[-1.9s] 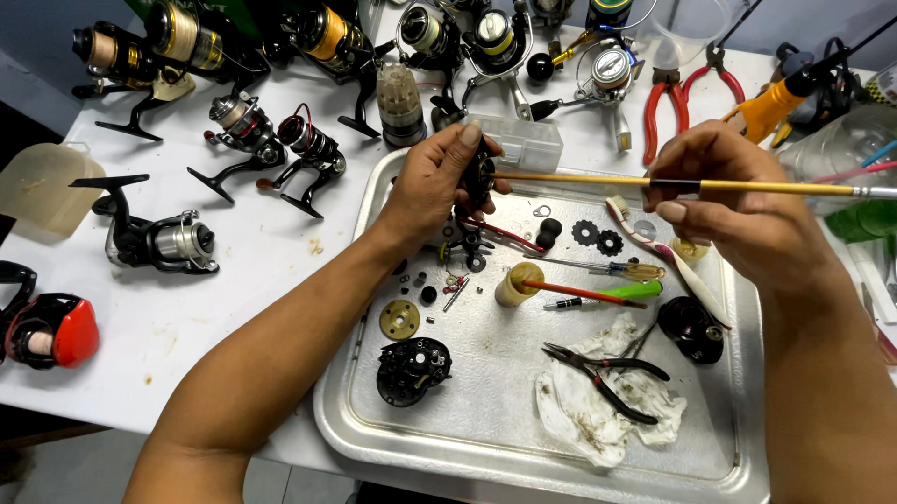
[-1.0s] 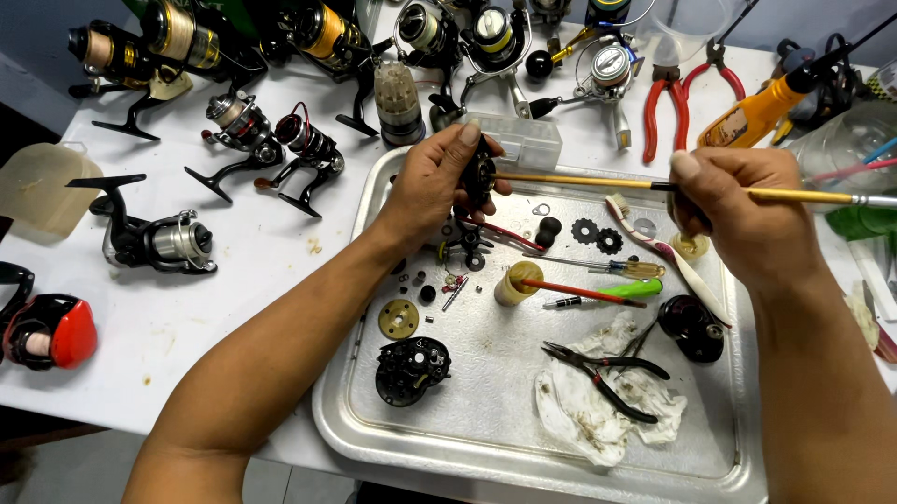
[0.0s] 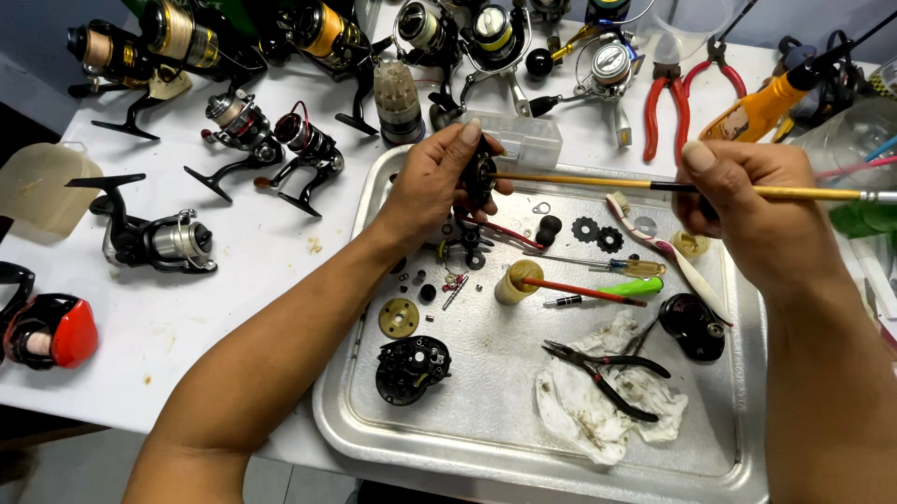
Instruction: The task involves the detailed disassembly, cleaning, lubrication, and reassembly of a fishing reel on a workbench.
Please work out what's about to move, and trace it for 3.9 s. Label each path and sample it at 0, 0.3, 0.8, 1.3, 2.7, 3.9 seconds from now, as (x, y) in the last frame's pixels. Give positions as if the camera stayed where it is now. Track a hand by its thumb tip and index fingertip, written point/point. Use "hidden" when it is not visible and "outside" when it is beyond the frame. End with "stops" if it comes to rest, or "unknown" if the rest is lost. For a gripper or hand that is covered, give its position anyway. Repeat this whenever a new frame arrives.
long yellow paintbrush: (701, 188) (689, 214) (699, 187) (839, 173) (709, 240) (709, 240)
black oval reel side cover: (479, 174) (479, 174) (474, 169) (464, 164) (486, 180) (594, 183)
left hand: (475, 129)/(498, 153) (475, 130)/(500, 154) (467, 124)/(495, 150) (448, 112)/(488, 141) (475, 145)/(513, 150) (501, 146)/(501, 173)
right hand: (685, 157)/(692, 206) (679, 181)/(683, 170) (680, 183)/(640, 180) outside/(855, 128) (609, 248)/(612, 233) (589, 210)/(597, 165)

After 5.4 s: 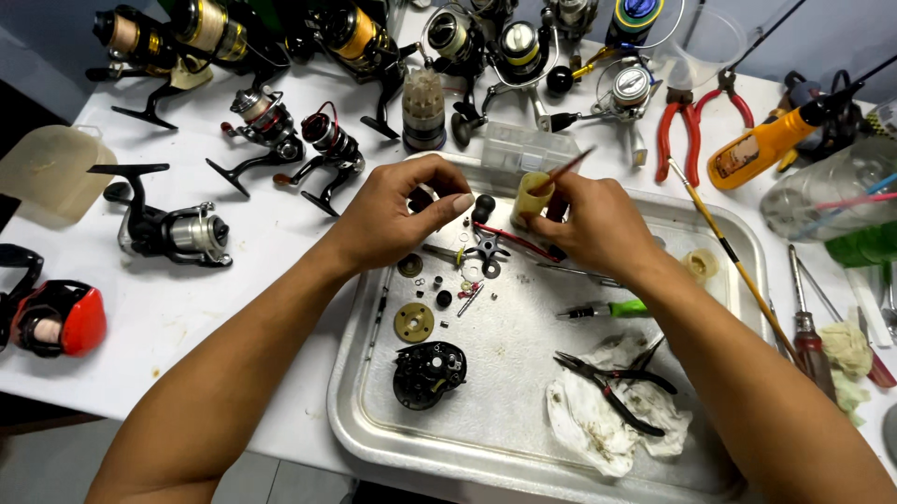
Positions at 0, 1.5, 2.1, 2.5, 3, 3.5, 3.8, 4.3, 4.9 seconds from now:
black baitcasting reel frame: (428, 372) (520, 321) (538, 311) (532, 310) (535, 321) (539, 307) (537, 339) (504, 291) (502, 289)
left hand: (471, 196)/(471, 189) (496, 319)/(523, 237) (525, 355)/(549, 267) (521, 357)/(539, 264) (530, 364)/(546, 283) (530, 341)/(547, 271) (524, 381)/(550, 293) (517, 345)/(507, 248) (522, 326)/(494, 250)
right hand: (524, 222)/(536, 196) (511, 359)/(521, 291) (527, 358)/(547, 279) (537, 359)/(550, 274) (576, 322)/(563, 255) (565, 325)/(554, 260) (578, 341)/(541, 280) (620, 255)/(602, 236) (616, 258)/(610, 242)

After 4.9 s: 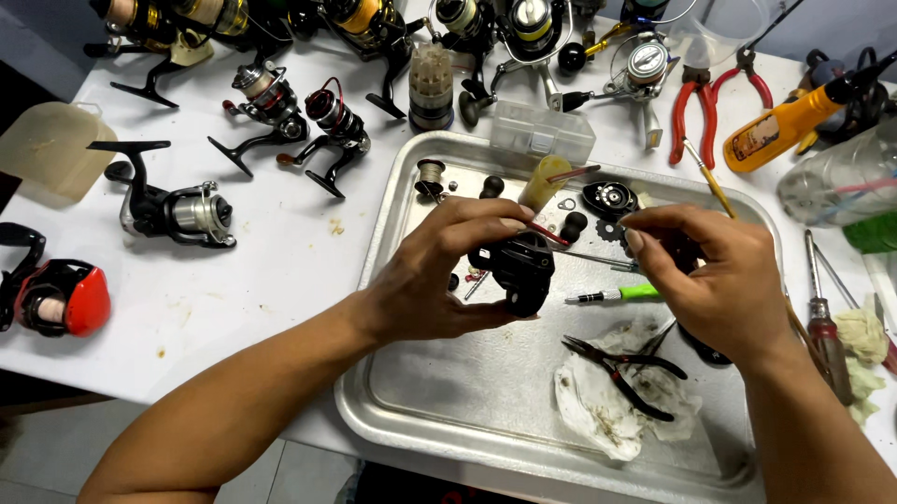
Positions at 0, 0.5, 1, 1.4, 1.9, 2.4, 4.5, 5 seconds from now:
black baitcasting reel frame: (514, 270) (519, 276) (439, 173) (408, 148) (425, 164) (496, 294) (468, 246) (451, 252)
clear plastic cup of green solvent: hidden hidden hidden hidden hidden hidden (767, 340) (529, 361)
left hand: (533, 309)/(507, 229) (531, 313)/(510, 240) (447, 206)/(424, 141) (410, 160)/(394, 119) (453, 206)/(419, 127) (496, 362)/(522, 256) (475, 307)/(490, 207) (460, 317)/(473, 215)
right hand: (631, 240)/(624, 224) (606, 257)/(601, 244) (620, 256)/(615, 230) (547, 306)/(539, 286) (458, 315)/(463, 301) (554, 304)/(565, 292) (775, 449)/(778, 441) (552, 452)/(562, 442)

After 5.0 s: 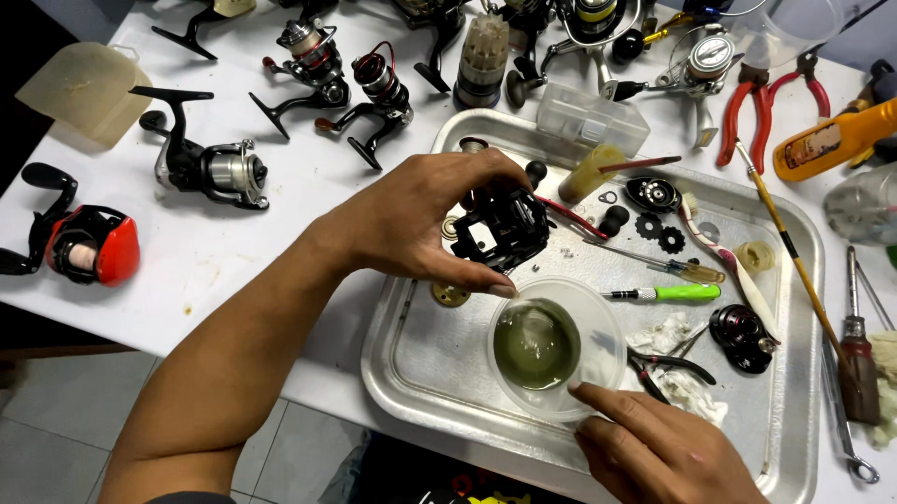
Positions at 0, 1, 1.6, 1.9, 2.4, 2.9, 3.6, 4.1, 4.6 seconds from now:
black baitcasting reel frame: (500, 228) (501, 242) (491, 250) (491, 255) (490, 249) stops
left hand: (504, 296)/(526, 192) (505, 311)/(528, 205) (500, 315)/(517, 226) (499, 319)/(517, 230) (499, 312)/(516, 225) (497, 309)/(515, 218) stops
right hand: (579, 439)/(590, 430) (561, 351)/(556, 338) (581, 344)/(567, 337) (566, 337)/(555, 339) (524, 360)/(540, 327) (545, 343)/(537, 339) (528, 350)/(551, 351) (562, 341)/(544, 334) (531, 343)/(518, 334)

